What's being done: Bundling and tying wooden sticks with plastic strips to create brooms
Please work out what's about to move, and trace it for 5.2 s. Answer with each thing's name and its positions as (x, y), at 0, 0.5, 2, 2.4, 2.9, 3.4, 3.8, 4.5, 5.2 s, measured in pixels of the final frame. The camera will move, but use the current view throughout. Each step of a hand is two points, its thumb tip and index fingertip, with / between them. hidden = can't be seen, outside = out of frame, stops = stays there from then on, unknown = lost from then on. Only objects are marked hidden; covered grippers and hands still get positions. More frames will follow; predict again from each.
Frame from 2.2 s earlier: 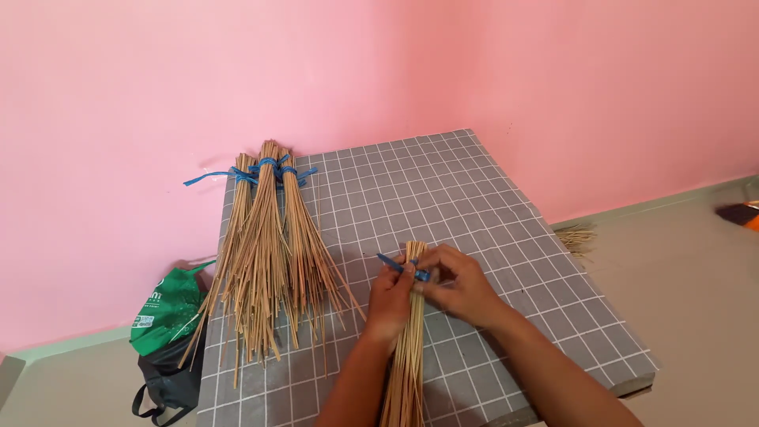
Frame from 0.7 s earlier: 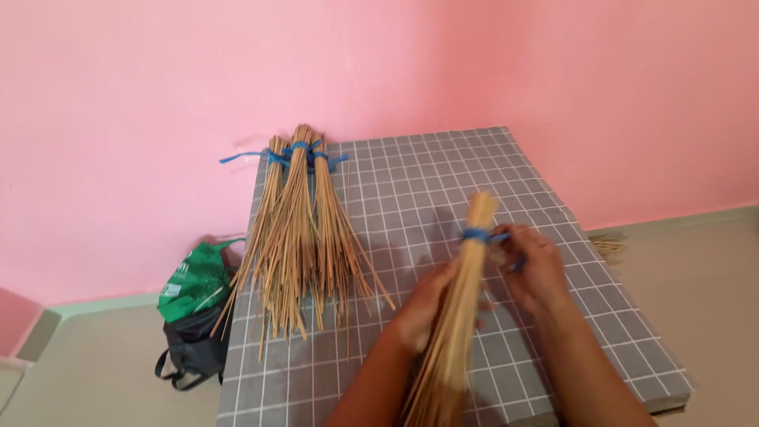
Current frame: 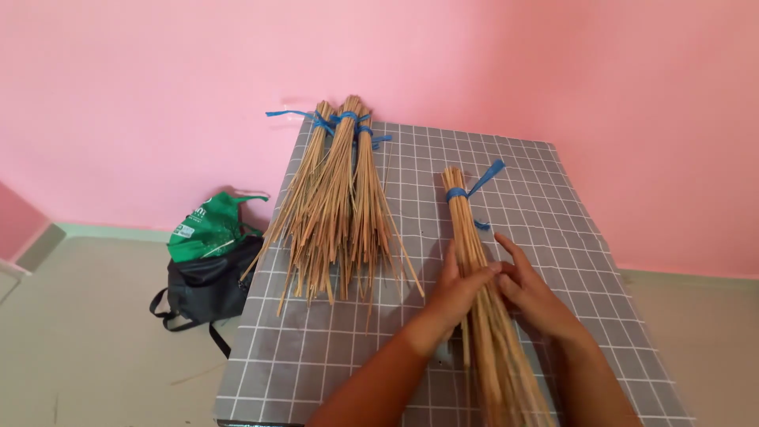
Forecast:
stick bundle tied with blue strip: (480, 291) (507, 278) (486, 271) (486, 271) (492, 256) (474, 245) (418, 190) (294, 144) (430, 174)
single thin wooden stick: hidden (488, 303) (507, 266) (561, 279) (568, 260) (555, 246) (529, 248) (553, 245) (519, 237)
left hand: (493, 268)/(471, 238) (475, 348)/(472, 318) unknown
right hand: (497, 279)/(494, 239) (504, 273)/(502, 231) (525, 242)/(504, 232) (568, 233)/(554, 216) (580, 233)/(570, 207) (559, 240)/(555, 211) (541, 274)/(526, 238) (588, 274)/(573, 248) (529, 261)/(520, 244)

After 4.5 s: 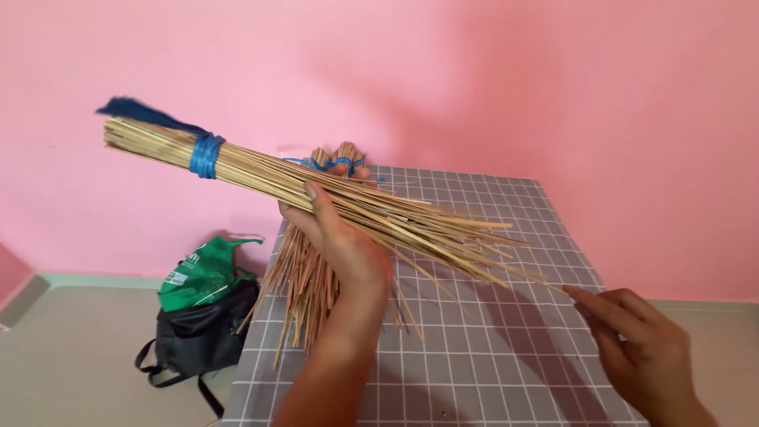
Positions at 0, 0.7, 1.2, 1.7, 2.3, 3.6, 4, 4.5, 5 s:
stick bundle tied with blue strip: (306, 192) (433, 218) (427, 210) (431, 223) (428, 218) (409, 211) (529, 204) (515, 248) (502, 304)
single thin wooden stick: (551, 286) (519, 279) (547, 297) (546, 290) (542, 300) hidden hidden hidden hidden
left hand: (309, 186)/(304, 168) (448, 224)/(409, 190) (446, 219)/(404, 186) (450, 229)/(408, 200) (446, 224)/(408, 190) (433, 227)/(403, 188) (429, 216)/(378, 180) (445, 197)/(457, 184) (266, 185)/(247, 154)
right hand: (587, 315)/(571, 290) (530, 302)/(520, 286) (553, 318)/(552, 299) (558, 311)/(552, 295) (553, 319)/(550, 305) (500, 335)/(542, 217) (584, 266)/(586, 226) (579, 307)/(583, 269) (493, 317)/(486, 286)

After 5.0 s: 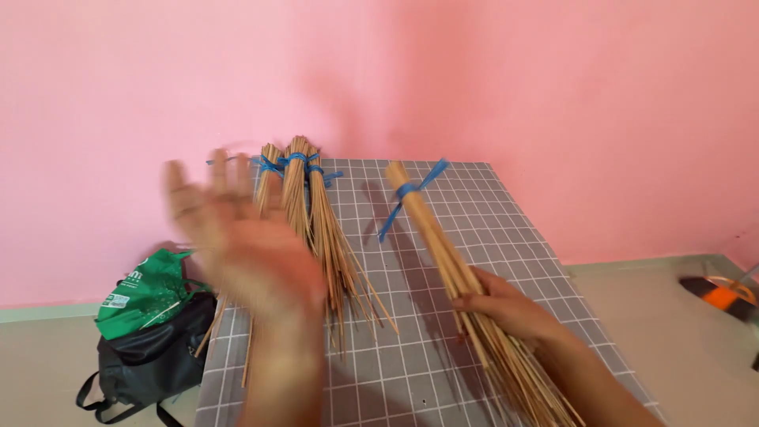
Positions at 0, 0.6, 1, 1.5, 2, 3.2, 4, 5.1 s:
stick bundle tied with blue strip: (465, 291) (372, 238) (377, 243) stops
bundle of wooden sticks: (295, 208) (295, 208) (295, 208) (285, 239) (266, 219) (428, 344) (404, 357) (434, 350)
blue plastic strip: (298, 157) (298, 157) (298, 157) (298, 157) (305, 140) (429, 276) (414, 299) (435, 300)
left hand: (206, 197)/(182, 164) (25, 266)/(31, 208) (223, 202)/(226, 174) (310, 208)/(294, 201) (290, 203)/(265, 197) (415, 357)/(384, 297) (443, 327)/(430, 278) (460, 326)/(428, 270)
right hand: (458, 305)/(449, 275) (382, 215)/(384, 215) (423, 274)/(419, 256) (421, 285)/(417, 271) (418, 284)/(416, 270) (456, 274)/(453, 229) (440, 309)/(453, 243) (465, 305)/(463, 296)

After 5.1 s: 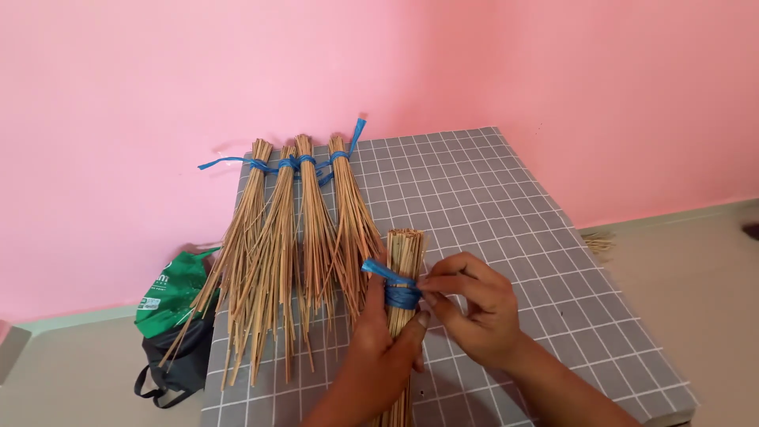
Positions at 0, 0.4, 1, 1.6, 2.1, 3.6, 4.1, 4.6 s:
bundle of wooden sticks: (398, 350) (405, 354) (402, 353) (412, 372) (349, 373) (204, 345) (166, 338) (166, 330)
blue plastic strip: (402, 293) (411, 297) (420, 292) (447, 321) (390, 334) (431, 309) (455, 276) (479, 334)
left hand: (424, 323)/(392, 261) (426, 329)/(391, 255) (433, 323)/(376, 236) (458, 372)/(436, 283) (369, 389)/(378, 369) (366, 322)/(364, 318) (305, 302)/(305, 301) (334, 312)/(325, 313)
right hand: (429, 300)/(422, 291) (428, 294)/(424, 275) (451, 293)/(450, 289) (482, 252)/(474, 236) (515, 224)/(508, 215) (439, 368)/(389, 290) (455, 304)/(444, 291) (431, 366)/(407, 256)

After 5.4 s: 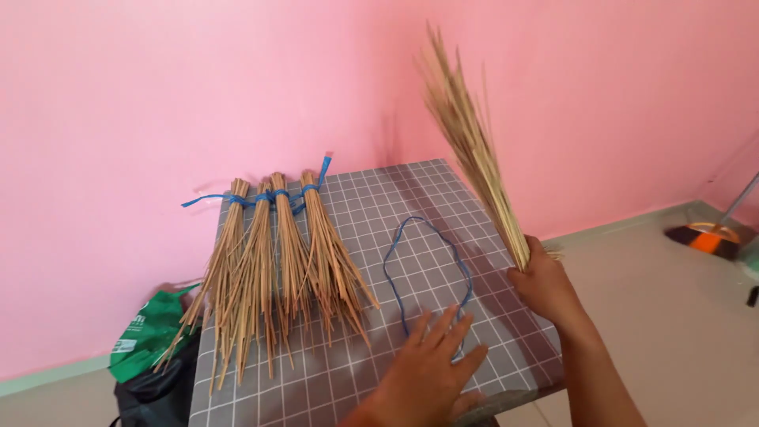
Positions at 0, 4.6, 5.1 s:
stick bundle tied with blue strip: (328, 255) (330, 266) (333, 212)
bundle of wooden sticks: (480, 166) (458, 242) (458, 242)
left hand: (479, 398)/(477, 352) (334, 236)/(306, 224) (337, 181)/(330, 172)

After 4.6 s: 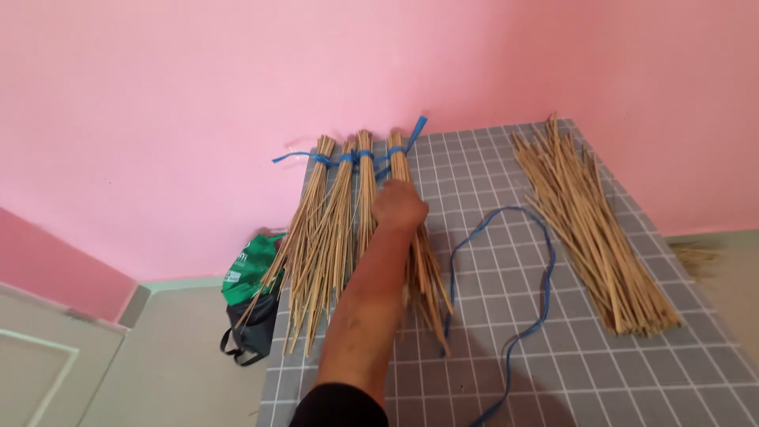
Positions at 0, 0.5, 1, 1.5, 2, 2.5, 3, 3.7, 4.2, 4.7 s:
stick bundle tied with blue strip: (413, 231) (418, 175) (353, 268) (325, 286) (334, 291) (399, 341) (463, 387) (487, 370) (485, 374) (474, 416)
blue plastic strip: (540, 291) (540, 291) (540, 291) (491, 297) (422, 265) (432, 324) stops
left hand: (418, 200)/(390, 184) (423, 139)/(416, 127) (358, 260)/(369, 235) (327, 293)/(339, 249) (350, 329)/(350, 261) outside/(408, 344) (475, 421)/(472, 324) (492, 398)/(469, 319) (481, 402)/(469, 324) outside

